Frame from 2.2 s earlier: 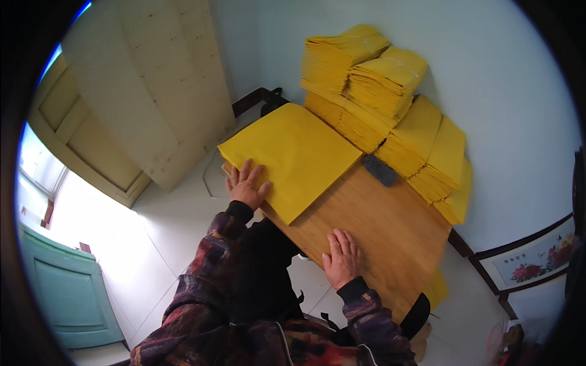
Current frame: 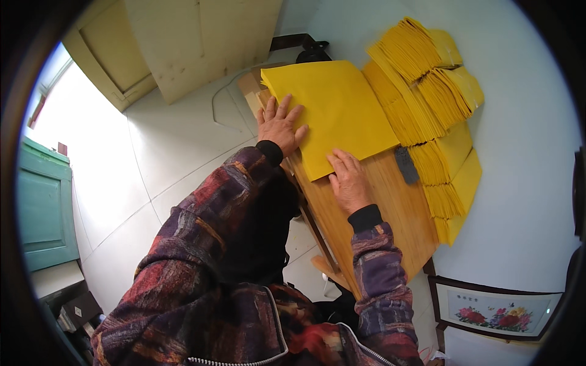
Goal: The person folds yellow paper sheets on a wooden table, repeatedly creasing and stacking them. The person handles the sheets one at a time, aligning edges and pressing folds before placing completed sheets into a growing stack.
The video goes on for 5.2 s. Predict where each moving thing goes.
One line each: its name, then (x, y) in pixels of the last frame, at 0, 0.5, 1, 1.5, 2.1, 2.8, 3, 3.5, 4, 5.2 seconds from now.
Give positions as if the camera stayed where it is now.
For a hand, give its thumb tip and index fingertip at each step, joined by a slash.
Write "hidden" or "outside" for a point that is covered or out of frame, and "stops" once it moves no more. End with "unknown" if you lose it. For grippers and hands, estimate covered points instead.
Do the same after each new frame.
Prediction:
left hand: (305, 127)/(299, 107) (304, 135)/(313, 131) (308, 142)/(315, 138) (311, 134)/(312, 131) (304, 136)/(312, 132) (312, 131)/(309, 129) (313, 129)/(308, 128) (306, 128)/(300, 128) (310, 126)/(302, 126) (302, 134)/(308, 132)
right hand: (336, 174)/(334, 159) (340, 167)/(340, 162) (343, 163)/(343, 160) (342, 177)/(341, 160) (345, 166)/(348, 164) (346, 164)/(355, 148) (347, 165)/(351, 152) (393, 167)/(404, 158) (377, 174)/(379, 170) (340, 167)/(344, 165)

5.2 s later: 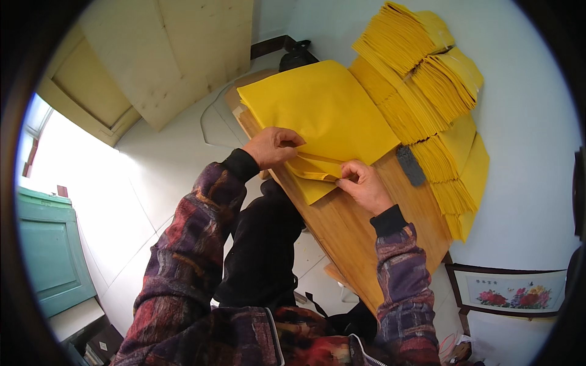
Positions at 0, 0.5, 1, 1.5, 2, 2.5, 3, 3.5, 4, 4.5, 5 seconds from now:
left hand: (293, 152)/(299, 148) (293, 155)/(299, 147) (301, 137)/(295, 141) (301, 135)/(296, 140) (289, 150)/(292, 148) (284, 156)/(294, 147) (284, 155)/(304, 133) (286, 154)/(302, 133) (288, 155)/(301, 138) (287, 159)/(303, 140) (298, 144)/(296, 139)
right hand: (339, 182)/(343, 178) (337, 183)/(341, 174) (340, 181)/(352, 165) (341, 181)/(341, 174) (340, 179)/(344, 172) (339, 179)/(344, 174) (338, 181)/(341, 177) (337, 181)/(340, 178) (336, 179)/(340, 177) (337, 180)/(341, 177) (341, 175)/(351, 150)

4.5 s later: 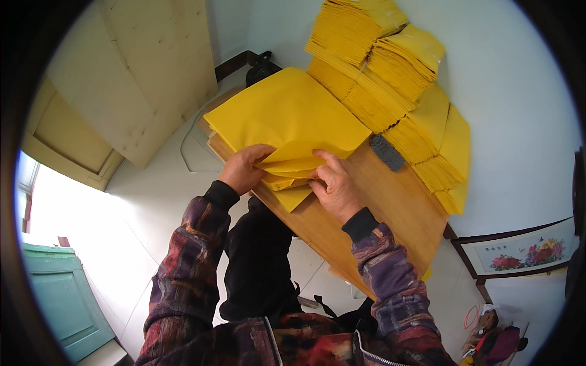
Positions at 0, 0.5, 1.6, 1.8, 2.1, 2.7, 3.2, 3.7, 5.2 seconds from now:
left hand: (262, 173)/(273, 152) (269, 156)/(268, 152) (268, 146)/(266, 149) (269, 144)/(266, 149) (271, 155)/(269, 151) (264, 148)/(258, 154) (266, 148)/(259, 152) (272, 145)/(269, 148) (267, 146)/(262, 145)
right hand: (313, 183)/(316, 180) (316, 177)/(319, 151) (314, 183)/(316, 180) (313, 183)/(315, 179) (311, 177)/(314, 174) (322, 197)/(318, 185) (386, 165)/(389, 157) (314, 193)/(309, 184) (314, 182)/(323, 158)

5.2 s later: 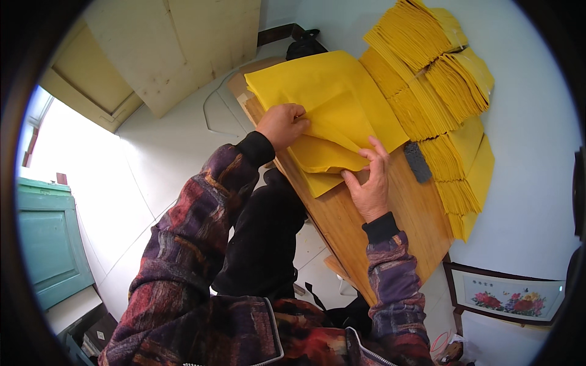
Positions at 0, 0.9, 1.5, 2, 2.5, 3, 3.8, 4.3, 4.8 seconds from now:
left hand: (305, 123)/(299, 121) (292, 143)/(307, 131) (296, 139)/(304, 131) (305, 127)/(296, 127) (305, 125)/(297, 124) (305, 130)/(300, 124) (303, 138)/(301, 132) stops
right hand: (345, 172)/(362, 151) (343, 171)/(351, 167) (344, 170)/(352, 167) (344, 168)/(360, 133) (349, 167)/(354, 163) (347, 165)/(354, 164) (343, 163)/(354, 164) (346, 158)/(355, 163) (345, 154)/(357, 161)

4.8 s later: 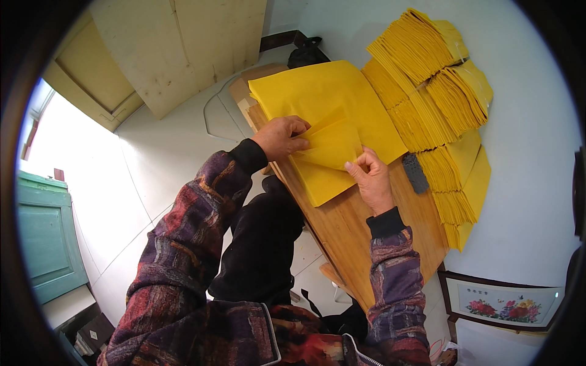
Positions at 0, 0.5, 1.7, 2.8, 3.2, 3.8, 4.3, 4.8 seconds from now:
right hand: (345, 164)/(356, 171) (349, 158)/(358, 167) (344, 187)/(344, 182) (410, 177)/(413, 180) (350, 196)/(352, 188) (347, 184)/(349, 179) (346, 184)/(350, 171) (348, 184)/(351, 178)

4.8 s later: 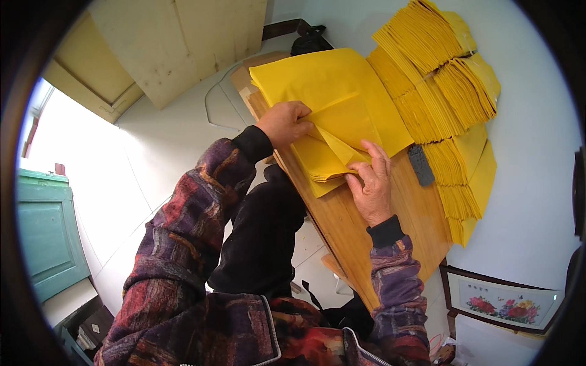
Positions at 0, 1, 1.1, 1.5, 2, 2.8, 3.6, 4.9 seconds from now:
right hand: (352, 175)/(355, 168) (352, 173)/(359, 160) (353, 171)/(363, 154) (350, 173)/(354, 170) (349, 171)/(356, 167) (351, 169)/(362, 168) (364, 171)/(376, 158) (348, 168)/(355, 169)

